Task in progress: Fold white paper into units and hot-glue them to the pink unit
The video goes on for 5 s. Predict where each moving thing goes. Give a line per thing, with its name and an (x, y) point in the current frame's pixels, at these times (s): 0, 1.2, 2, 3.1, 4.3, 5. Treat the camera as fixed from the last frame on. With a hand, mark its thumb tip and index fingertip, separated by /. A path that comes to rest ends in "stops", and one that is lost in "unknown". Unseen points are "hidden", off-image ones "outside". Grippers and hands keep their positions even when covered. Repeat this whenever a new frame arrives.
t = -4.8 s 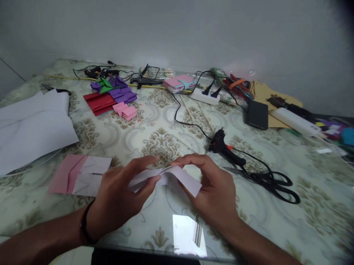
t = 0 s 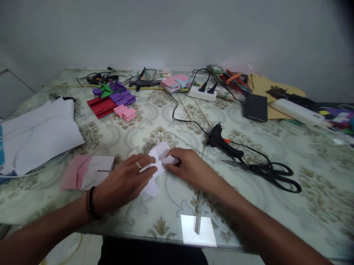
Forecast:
white folded paper: (155, 168) (152, 171) stops
left hand: (148, 173)/(155, 171) (149, 179)/(153, 174) (142, 179)/(154, 174) (144, 179)/(154, 170) (147, 187)/(156, 171) (151, 196)/(153, 176)
right hand: (166, 165)/(165, 164) (170, 176)/(161, 176) (172, 177)/(162, 178) (167, 186)/(161, 176) (163, 184)/(165, 178) (161, 192)/(149, 174)

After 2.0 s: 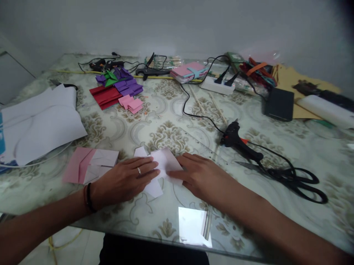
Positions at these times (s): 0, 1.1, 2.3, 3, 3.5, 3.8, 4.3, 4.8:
left hand: (147, 178)/(161, 172) (150, 178)/(160, 168) (152, 186)/(162, 169) (156, 195)/(159, 174) (139, 170)/(149, 163) (145, 176)/(156, 163) (146, 177)/(153, 163) (147, 177)/(168, 168)
right hand: (179, 176)/(168, 177) (174, 186)/(167, 175) (170, 184)/(171, 177) (167, 192)/(155, 172) (160, 208)/(155, 175) (158, 207)/(154, 176) (158, 209)/(154, 177) (183, 196)/(174, 181)

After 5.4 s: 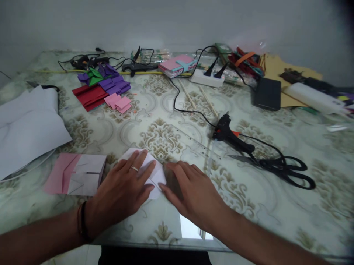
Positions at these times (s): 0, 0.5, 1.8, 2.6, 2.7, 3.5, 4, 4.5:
white folded paper: (146, 173) (154, 182) stops
left hand: (150, 182)/(155, 162) (152, 186)/(154, 165) (152, 189)/(164, 175) (142, 189)/(165, 182) (141, 189)/(165, 183) (143, 194)/(163, 197) (148, 195)/(163, 197) (153, 199)/(162, 198)
right hand: (162, 185)/(165, 171) (166, 176)/(164, 164) (176, 193)/(164, 176) (168, 186)/(165, 167) (168, 186)/(165, 167) (177, 188)/(166, 175) (173, 180)/(159, 165) (172, 178)/(157, 161)

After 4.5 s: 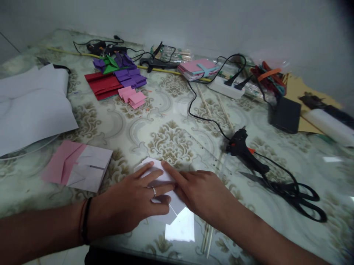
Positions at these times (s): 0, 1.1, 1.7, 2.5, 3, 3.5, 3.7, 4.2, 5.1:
white folded paper: (160, 188) (161, 188) (160, 186) (161, 185) (168, 190) (176, 204) (178, 214) (175, 201) (171, 208)
left hand: (156, 205)/(166, 205) (146, 188)/(165, 195) (148, 195)/(175, 195) (163, 175)/(181, 157) (165, 176)/(160, 179) (173, 187)/(164, 196) (176, 189)/(162, 200) (171, 178)/(154, 189) (173, 190)/(156, 198)
right hand: (177, 185)/(164, 163) (183, 175)/(168, 168) (191, 208)/(181, 198) (170, 187)/(177, 172) (178, 178)/(176, 182) (182, 187)/(181, 191) (186, 191)/(186, 197) (201, 185)/(203, 190) (186, 189)/(186, 193)

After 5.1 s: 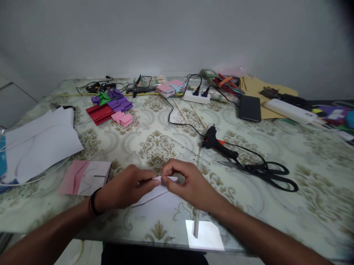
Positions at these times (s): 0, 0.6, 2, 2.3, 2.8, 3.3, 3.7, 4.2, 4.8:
white folded paper: (156, 195) (151, 192) (160, 189) (161, 195) (166, 207) (170, 181) (156, 184) (154, 192) (156, 187)
left hand: (157, 182)/(146, 191) (152, 175)/(136, 184) (150, 174)/(149, 177) (153, 183)/(152, 187) (152, 186)/(153, 194) (144, 164)/(144, 166) (157, 174)/(154, 178) (153, 173)/(159, 169) (158, 176)/(156, 174)
right hand: (164, 178)/(164, 180) (172, 176)/(173, 177) (165, 175)/(167, 179) (161, 182)/(161, 187) (161, 188)/(160, 195) (169, 161)/(172, 166) (163, 168)/(169, 171) (166, 172)/(163, 171) (166, 176)/(163, 173)

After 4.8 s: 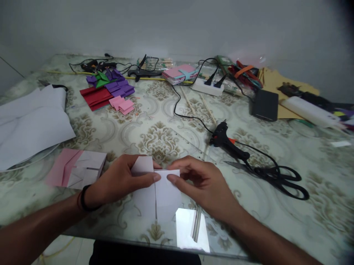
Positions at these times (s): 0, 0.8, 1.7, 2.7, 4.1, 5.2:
white folded paper: (155, 187) (153, 191) (152, 184) (156, 184) (157, 183) (157, 203)
left hand: (159, 175)/(156, 171) (158, 176)/(157, 183) (152, 159)/(146, 163) (158, 183)/(153, 188) (156, 180)/(141, 182) (158, 181)/(154, 191)
right hand: (169, 175)/(166, 172) (164, 175)/(165, 182) (168, 196)/(160, 190) (159, 188)/(164, 181) (162, 173)/(165, 178) (161, 188)/(167, 193)

